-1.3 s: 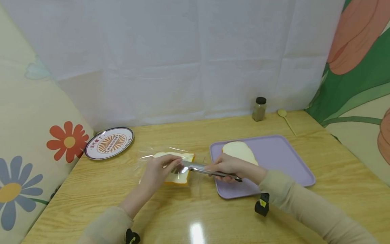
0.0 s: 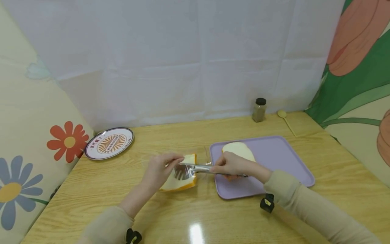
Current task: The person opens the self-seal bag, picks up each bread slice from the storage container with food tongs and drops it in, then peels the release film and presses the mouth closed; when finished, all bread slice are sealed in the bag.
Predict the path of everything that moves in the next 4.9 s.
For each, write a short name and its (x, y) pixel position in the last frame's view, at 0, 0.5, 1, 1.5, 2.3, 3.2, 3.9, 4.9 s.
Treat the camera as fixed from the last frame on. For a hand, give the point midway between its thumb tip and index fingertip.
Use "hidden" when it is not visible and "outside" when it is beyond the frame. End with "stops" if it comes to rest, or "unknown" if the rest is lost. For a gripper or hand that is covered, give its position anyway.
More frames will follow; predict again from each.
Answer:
metal food tongs: (207, 169) (209, 168) (213, 170) (217, 173) (230, 166) (286, 179) (285, 194) (288, 193)
right hand: (203, 173) (204, 172) (211, 174) (212, 175) (226, 172) (277, 185) (276, 198) (277, 200)

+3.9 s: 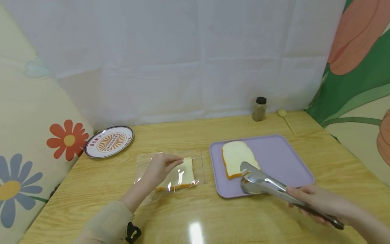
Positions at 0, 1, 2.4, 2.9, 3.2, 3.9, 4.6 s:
metal food tongs: (285, 193) (288, 192) (272, 171) (271, 170) (273, 168) (260, 170) (245, 166)
white bread slice: (239, 159) (245, 156) (246, 155) (247, 156) (246, 153) (227, 163) (213, 166)
right hand: (275, 197) (276, 199) (262, 178) (261, 177) (264, 175) (253, 176) (238, 170)

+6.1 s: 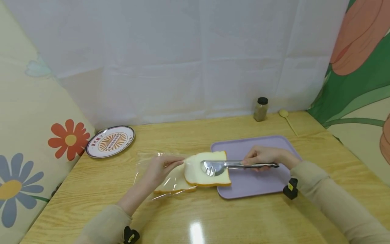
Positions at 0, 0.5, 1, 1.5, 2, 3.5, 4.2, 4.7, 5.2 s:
metal food tongs: (238, 165) (234, 166) (234, 166) (235, 164) (231, 166) (226, 167) (222, 168) (230, 171) (228, 171)
white bread slice: (208, 169) (205, 171) (204, 171) (204, 169) (201, 170) (195, 171) (193, 173) stops
right hand: (231, 166) (228, 167) (227, 167) (228, 166) (224, 167) (220, 168) (216, 170) (226, 172) (223, 172)

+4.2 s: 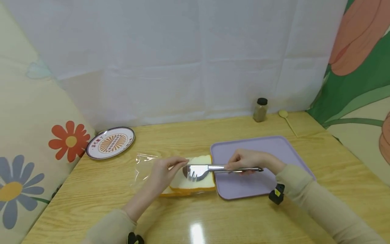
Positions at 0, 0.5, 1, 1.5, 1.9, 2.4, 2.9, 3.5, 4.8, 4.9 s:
metal food tongs: (222, 169) (230, 171) (228, 171) (229, 173) (226, 172) (227, 169) (228, 167) (228, 170) (235, 173) (238, 173)
right hand: (216, 171) (226, 173) (223, 173) (223, 173) (220, 174) (221, 172) (223, 170) (222, 172) (228, 175) (231, 176)

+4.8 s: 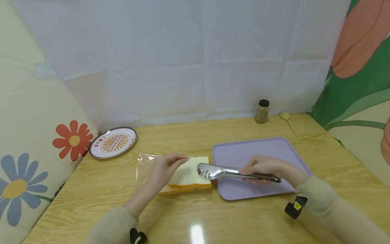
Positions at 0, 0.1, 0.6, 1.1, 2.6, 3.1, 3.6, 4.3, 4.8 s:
metal food tongs: (236, 174) (239, 174) (275, 166) (328, 158) hidden (334, 170) stops
right hand: (229, 176) (232, 177) (267, 171) (315, 163) unknown

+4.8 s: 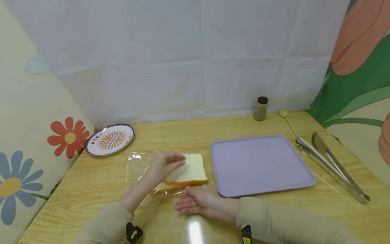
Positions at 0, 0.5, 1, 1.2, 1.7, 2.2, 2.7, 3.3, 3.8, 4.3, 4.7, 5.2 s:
clear self-seal plastic bag: (160, 174) (161, 175) (162, 173) (162, 174) (162, 175) (170, 167) (184, 145) (184, 149) (186, 147) (185, 147) (185, 154) (184, 144)
white bread slice: (162, 184) (162, 184) (162, 184) (162, 184) (161, 184) (168, 169) (182, 156) hidden hidden hidden hidden hidden
white bread slice: (185, 169) (185, 169) (185, 169) (185, 169) (185, 171) (185, 146) (189, 130) (183, 138) (187, 137) (186, 138) (185, 147) (185, 138)
left hand: (173, 161) (174, 153) (174, 152) (173, 149) (173, 150) (159, 128) (146, 124) (145, 130) (143, 130) (143, 133) (145, 135) (139, 131)
right hand: (171, 191) (170, 193) (170, 193) (171, 193) (172, 192) (189, 165) (199, 130) (197, 125) (201, 124) (200, 124) (196, 131) (201, 124)

